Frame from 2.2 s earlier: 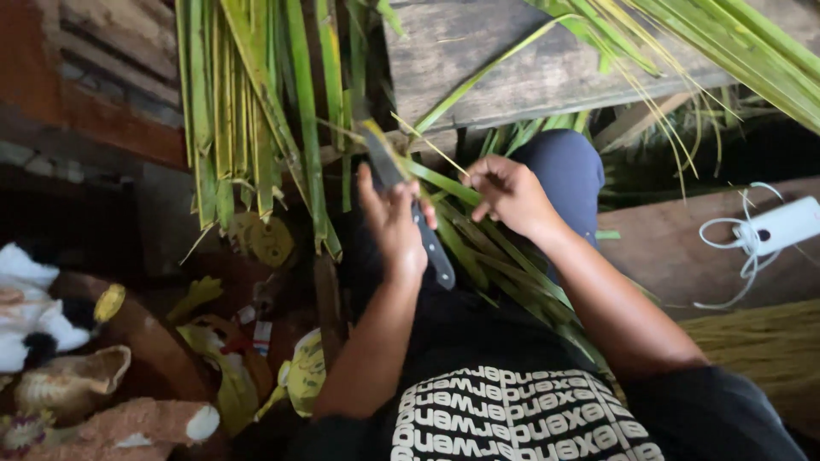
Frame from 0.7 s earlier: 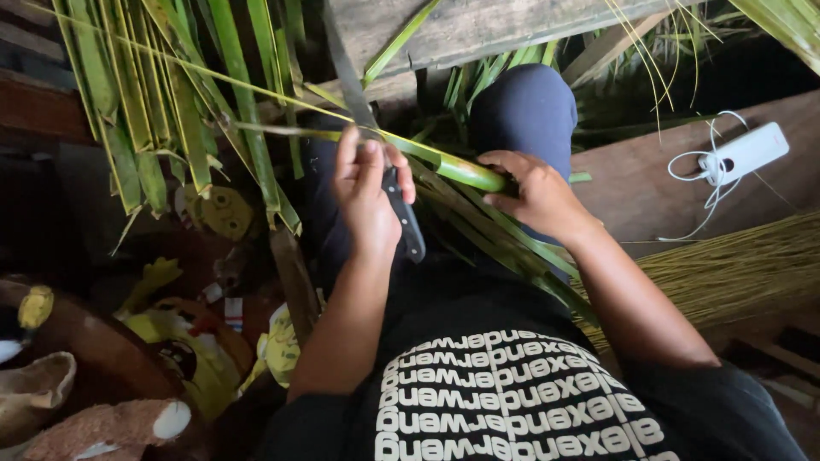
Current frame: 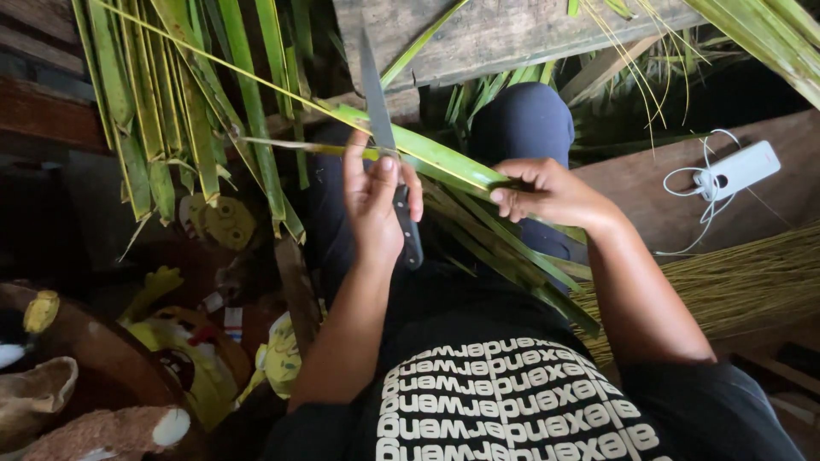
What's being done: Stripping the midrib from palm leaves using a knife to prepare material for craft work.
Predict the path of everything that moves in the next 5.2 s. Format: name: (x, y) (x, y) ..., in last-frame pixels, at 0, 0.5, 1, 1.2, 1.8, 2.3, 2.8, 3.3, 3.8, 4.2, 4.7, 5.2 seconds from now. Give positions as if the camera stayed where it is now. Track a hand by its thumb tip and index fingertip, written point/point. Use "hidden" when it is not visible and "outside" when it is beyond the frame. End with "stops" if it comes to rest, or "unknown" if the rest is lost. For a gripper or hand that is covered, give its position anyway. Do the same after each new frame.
black-handled knife: (389, 156) (448, 176) (457, 184) (468, 206) (456, 191) (453, 184) (428, 169) (448, 183) (420, 164) (402, 158) (393, 162) (392, 159)
palm leaf with yellow midrib: (397, 143) (406, 130) (409, 124) (405, 137) (383, 151) (381, 138) (390, 130) (391, 125) (389, 138) (386, 137) (388, 149) (393, 157)
left hand: (386, 163)/(365, 123) (444, 186)/(439, 139) (450, 192)/(453, 144) (463, 211)/(467, 164) (454, 195)/(455, 156) (451, 186)/(450, 151) (422, 167)/(428, 151) (447, 182)/(443, 143) (419, 166)/(422, 142) (401, 164)/(396, 135) (393, 164)/(389, 140) (392, 160)/(389, 136)
right hand: (498, 198)/(489, 198) (504, 173)/(487, 182) (498, 186)/(479, 180) (498, 183)/(482, 173) (480, 172)/(479, 174) (478, 176)/(470, 161) (481, 186)/(471, 172) (476, 177)/(458, 164) (477, 188)/(462, 189) (469, 196)/(442, 170) (474, 197)/(433, 168) (452, 200)/(429, 167)

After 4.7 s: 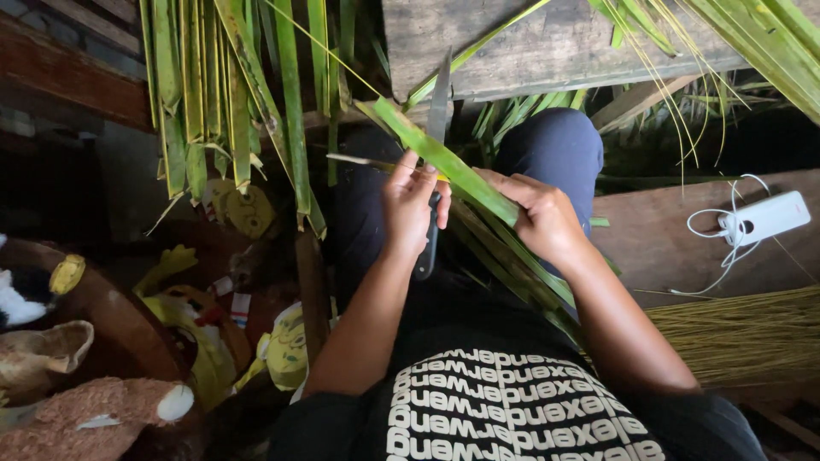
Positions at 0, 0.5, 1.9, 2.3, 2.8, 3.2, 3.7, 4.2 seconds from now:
black-handled knife: (433, 164) (435, 161) (429, 140) (437, 168) (473, 166) (422, 139) (489, 189) (497, 219)
palm leaf with yellow midrib: (433, 151) (438, 158) (465, 141) (489, 98) (445, 119) (443, 145) (461, 133) (466, 142)
left hand: (432, 166)/(431, 143) (435, 162)/(435, 138) (422, 125)/(428, 103) (446, 160)/(415, 123) (475, 167)/(475, 131) (421, 135)/(416, 111) (490, 196)/(483, 145) (493, 227)/(498, 168)
right hand: (511, 208)/(475, 174) (490, 207)/(472, 172) (522, 183)/(511, 166) (524, 147)/(519, 142) (495, 165)/(489, 158) (513, 210)/(508, 183) (508, 188)/(499, 190) (523, 186)/(519, 191)

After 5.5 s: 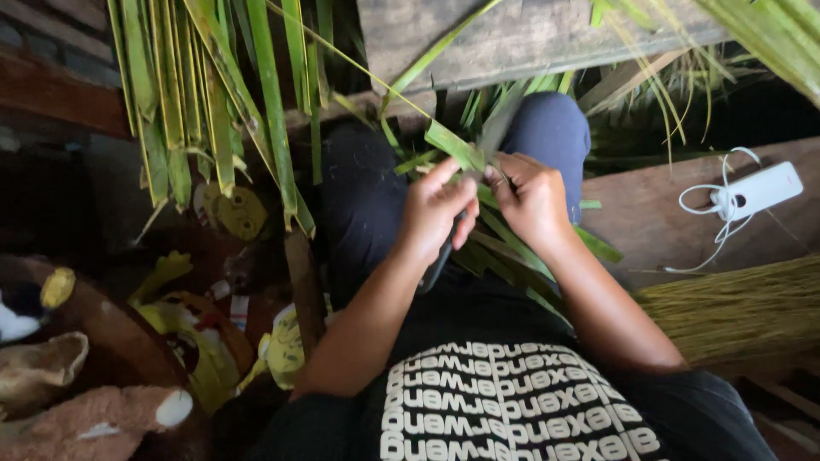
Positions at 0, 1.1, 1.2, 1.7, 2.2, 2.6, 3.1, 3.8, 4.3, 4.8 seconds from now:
black-handled knife: (470, 183) (429, 153) (429, 153) (484, 188) (487, 191) (482, 193) (474, 193) (464, 178) (416, 141) (486, 191)
palm leaf with yellow midrib: (436, 128) (444, 145) (446, 140) (451, 125) (456, 125) (456, 131) (453, 128) (452, 132) (454, 137) (452, 131)
left hand: (469, 183)/(465, 155) (433, 147)/(428, 126) (432, 151)/(425, 125) (487, 192)/(487, 151) (489, 197)/(495, 149) (477, 202)/(486, 159) (463, 203)/(475, 160) (465, 180)/(468, 143) (417, 142)/(414, 111) (489, 196)/(490, 150)
right hand: (488, 174)/(487, 175) (510, 190)/(505, 177) (513, 188)/(511, 175) (502, 172)/(498, 177) (506, 163)/(505, 184) (505, 170)/(498, 174) (499, 173)/(497, 184) (496, 175)/(490, 202) (512, 187)/(506, 209) (503, 178)/(495, 187)

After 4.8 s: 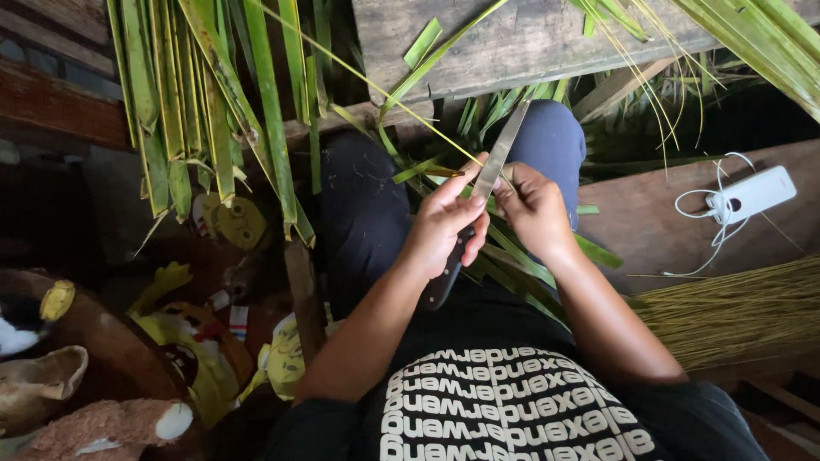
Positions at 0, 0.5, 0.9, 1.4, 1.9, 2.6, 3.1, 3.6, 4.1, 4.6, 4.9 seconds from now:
black-handled knife: (479, 196) (458, 183) (473, 196) (426, 179) (456, 189) (426, 172) (460, 187) (451, 183) (460, 188) (467, 194) (436, 176)
palm leaf with yellow midrib: (446, 138) (442, 143) (446, 138) (441, 150) (439, 143) (440, 154) (439, 147) (437, 149) (438, 150) (447, 143) (447, 159)
left hand: (483, 201)/(483, 156) (460, 187)/(455, 144) (476, 201)/(467, 151) (429, 175)/(416, 139) (461, 192)/(445, 147) (428, 173)/(420, 141) (462, 192)/(453, 158) (453, 187)/(442, 151) (463, 192)/(453, 157) (472, 200)/(456, 154) (440, 183)/(421, 138)
right hand: (496, 184)/(489, 192) (493, 193)/(486, 187) (497, 189)/(489, 181) (494, 199)/(489, 180) (490, 183)/(483, 173) (495, 196)/(489, 185) (481, 178)/(472, 174) (486, 190)/(478, 181) (485, 184)/(476, 181) (498, 184)/(488, 174) (491, 204)/(486, 185)

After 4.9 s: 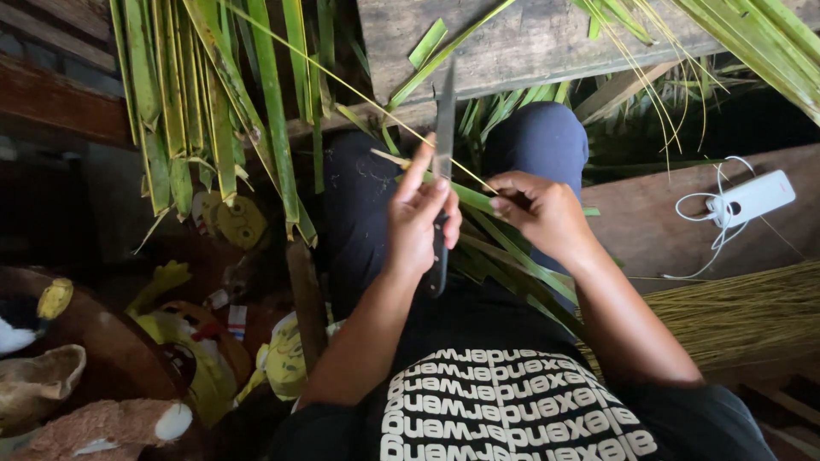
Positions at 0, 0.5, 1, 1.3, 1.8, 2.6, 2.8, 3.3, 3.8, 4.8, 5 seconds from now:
black-handled knife: (441, 177) (487, 207) (461, 193) (448, 186) (461, 195) (471, 195) (473, 196) (452, 185) (441, 179) (459, 189) (443, 186)
palm leaf with yellow midrib: (451, 160) (465, 150) (456, 161) (455, 169) (452, 162) (454, 156) (456, 155) (449, 160) (449, 165) (448, 161) (452, 172)
left hand: (444, 183)/(426, 138) (490, 214)/(479, 164) (465, 198)/(450, 154) (451, 192)/(437, 154) (462, 199)/(449, 158) (472, 201)/(460, 162) (477, 201)/(464, 161) (453, 190)/(440, 154) (441, 184)/(426, 149) (461, 196)/(445, 159) (445, 189)/(429, 153)
right hand: (494, 206)/(490, 186) (506, 190)/(491, 181) (500, 202)/(490, 192) (505, 208)/(496, 199) (503, 202)/(491, 192) (483, 186)/(476, 177) (490, 187)/(477, 179) (491, 193)/(480, 186) (493, 198)/(483, 192) (476, 185)/(466, 184) (481, 191)/(473, 191)

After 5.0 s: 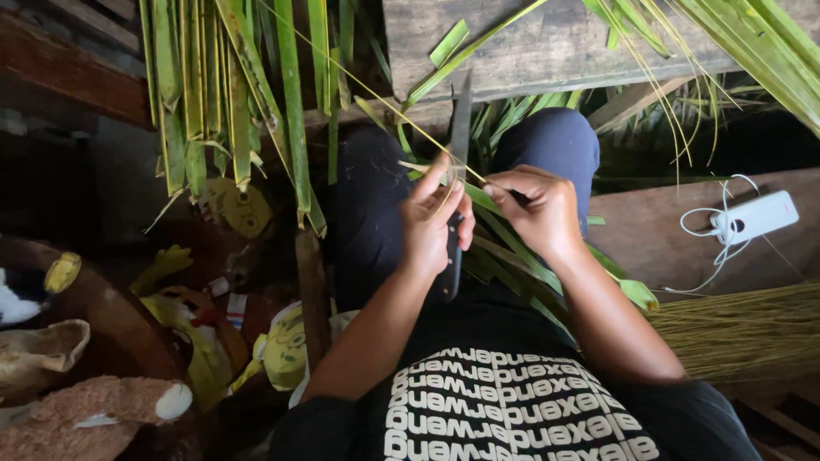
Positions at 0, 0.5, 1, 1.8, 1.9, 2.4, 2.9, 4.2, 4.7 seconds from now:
black-handled knife: (456, 183) (459, 181) (469, 186) (459, 182) (467, 186) (451, 172) (482, 188) (462, 180) (471, 184)
left hand: (459, 186)/(444, 150) (462, 187)/(447, 148) (472, 190)/(456, 147) (462, 187)/(447, 145) (470, 192)/(457, 150) (455, 175)/(440, 134) (487, 193)/(469, 144) (468, 183)/(456, 142) (474, 187)/(464, 147)
right hand: (496, 190)/(487, 189) (498, 182)/(493, 176) (486, 175)/(479, 171) (487, 177)/(483, 171) (481, 173)/(479, 167) (492, 183)/(487, 175) (491, 173)/(488, 167) (490, 187)/(490, 181) (479, 174)/(479, 174)

